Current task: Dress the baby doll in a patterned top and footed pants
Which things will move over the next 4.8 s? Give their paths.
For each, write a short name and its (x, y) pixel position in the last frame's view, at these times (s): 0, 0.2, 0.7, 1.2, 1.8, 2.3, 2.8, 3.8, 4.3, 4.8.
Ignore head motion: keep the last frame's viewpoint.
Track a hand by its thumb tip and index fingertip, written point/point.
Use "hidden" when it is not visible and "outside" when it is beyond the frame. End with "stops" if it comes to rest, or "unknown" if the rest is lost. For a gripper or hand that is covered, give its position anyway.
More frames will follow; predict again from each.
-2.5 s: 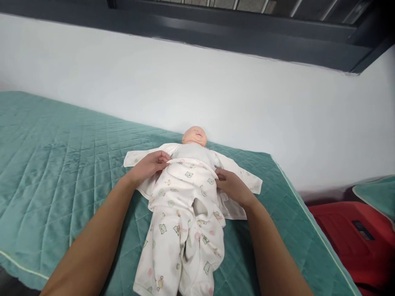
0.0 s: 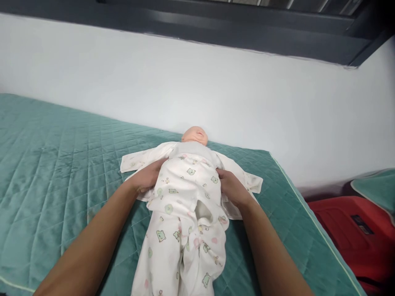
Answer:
white patterned baby pants: (186, 215) (188, 217) (189, 216) (190, 218) (189, 218) (189, 216) (187, 215) (187, 214) (185, 205) (185, 205)
right hand: (211, 183)/(206, 179) (211, 183)/(206, 181) (207, 183)/(205, 180) (208, 183)/(205, 180) (207, 173)/(206, 176) (213, 175)/(211, 176) (215, 166)/(214, 166) (204, 165)/(209, 170) (204, 153)/(207, 157) (206, 154)/(207, 161)

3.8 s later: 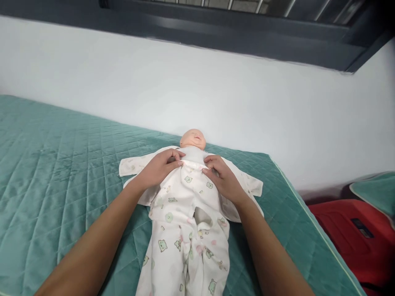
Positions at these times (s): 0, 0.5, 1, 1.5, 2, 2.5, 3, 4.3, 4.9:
white patterned baby pants: (188, 219) (186, 209) (186, 209) (184, 209) (185, 215) (179, 229) (179, 226) (181, 233) (185, 225)
left hand: (183, 161)/(179, 164) (184, 151)/(183, 152) (179, 150)/(177, 154) (179, 149)/(181, 148) (171, 158)/(176, 153) (133, 295)/(145, 274) outside outside outside
right hand: (205, 168)/(210, 174) (205, 156)/(208, 160) (207, 157)/(208, 164) (207, 154)/(204, 153) (211, 161)/(205, 153) (200, 291)/(195, 259) outside outside outside

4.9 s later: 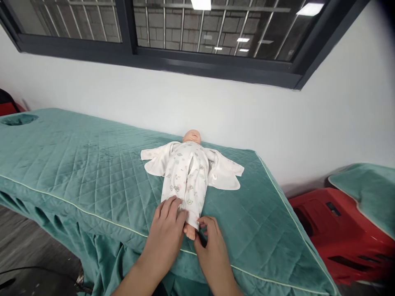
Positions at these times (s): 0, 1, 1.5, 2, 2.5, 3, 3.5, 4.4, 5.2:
white patterned baby pants: (186, 178) (186, 184) (185, 188) (186, 190) (190, 190) (187, 213) stops
white patterned baby top: (219, 167) (219, 167) (219, 167) (219, 167) (219, 167) (219, 167) (220, 168) (197, 155) (192, 161)
left hand: (179, 220)/(188, 215) (177, 232)/(185, 229) (156, 196)/(162, 187) (176, 180)/(183, 173) (180, 179)/(184, 174) (170, 184)/(177, 188) (157, 167)/(150, 162) (163, 149)/(166, 151) (181, 178)/(182, 183)
right hand: (199, 230)/(196, 222) (206, 240)/(199, 236) (218, 210)/(207, 201) (203, 187)/(194, 181) (209, 192)/(198, 192) (209, 196)/(200, 197) (235, 181)/(239, 179) (197, 176)/(194, 177) (214, 186)/(210, 184)

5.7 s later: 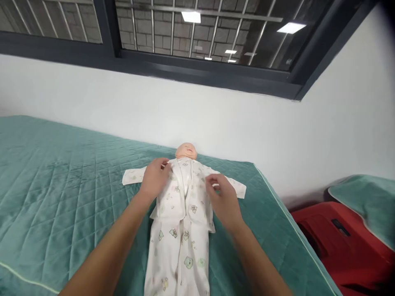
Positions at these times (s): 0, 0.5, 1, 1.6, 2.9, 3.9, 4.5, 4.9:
left hand: (170, 164)/(171, 163) (184, 153)/(185, 154) (188, 154)/(190, 159) (187, 157)/(188, 157) (185, 161)/(193, 159) (186, 159)/(193, 159) (185, 171)/(187, 172) (187, 171)/(188, 175)
right hand: (209, 181)/(205, 181) (191, 160)/(195, 165) (194, 162)/(192, 165) (190, 158)/(189, 159) (190, 161)/(192, 161) (192, 158)/(193, 162) (187, 175)/(191, 176) (191, 172)/(191, 174)

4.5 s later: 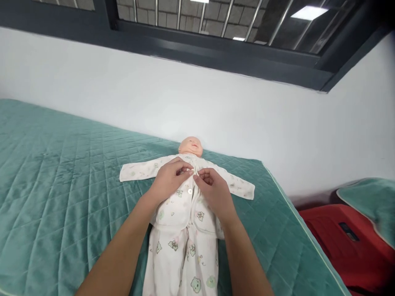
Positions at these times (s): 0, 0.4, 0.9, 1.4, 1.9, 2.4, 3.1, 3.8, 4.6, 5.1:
left hand: (192, 171)/(194, 171) (196, 171)/(196, 175) (195, 172)/(194, 174) (196, 173)/(195, 171) (193, 174)/(193, 170) (190, 170)/(190, 168) (193, 195)/(191, 196) (196, 190)/(192, 192) (192, 194)/(191, 194) (189, 194)/(190, 189)
right hand: (195, 175)/(198, 176) (199, 172)/(199, 173) (194, 176)/(196, 172) (189, 180)/(194, 175) (190, 181)/(194, 175) (199, 172)/(199, 173) (199, 196)/(214, 202) (196, 184)/(199, 201) (201, 178)/(198, 190) (201, 178)/(199, 190)

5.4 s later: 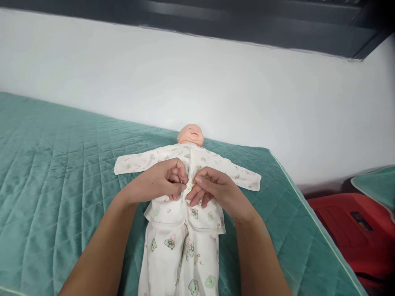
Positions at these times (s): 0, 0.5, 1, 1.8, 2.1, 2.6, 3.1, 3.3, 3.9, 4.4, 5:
white patterned baby pants: (181, 258) (181, 258) (181, 258) (181, 258) (181, 258) (181, 258) (181, 258) (181, 258) (181, 258) (178, 251) (176, 252)
white patterned baby top: (188, 183) (187, 183) (185, 182) (188, 174) (189, 178) (187, 178) (186, 179) (186, 182) (184, 192) (185, 200) (185, 200)
left hand: (185, 188)/(184, 180) (180, 186)/(179, 182) (153, 158)/(156, 151) (113, 166)/(120, 153) (111, 164)/(117, 151) (109, 193)/(119, 175) (146, 213)/(151, 210) (142, 221)/(147, 217) (170, 242)/(176, 233) outside outside
right hand: (196, 174)/(196, 185) (213, 165)/(212, 167) (201, 167)/(203, 151) (227, 175)/(231, 159) (244, 179)/(246, 171) (231, 210)/(231, 191) (218, 225)/(217, 207) (224, 227)/(221, 210) (200, 236)/(188, 228) outside outside

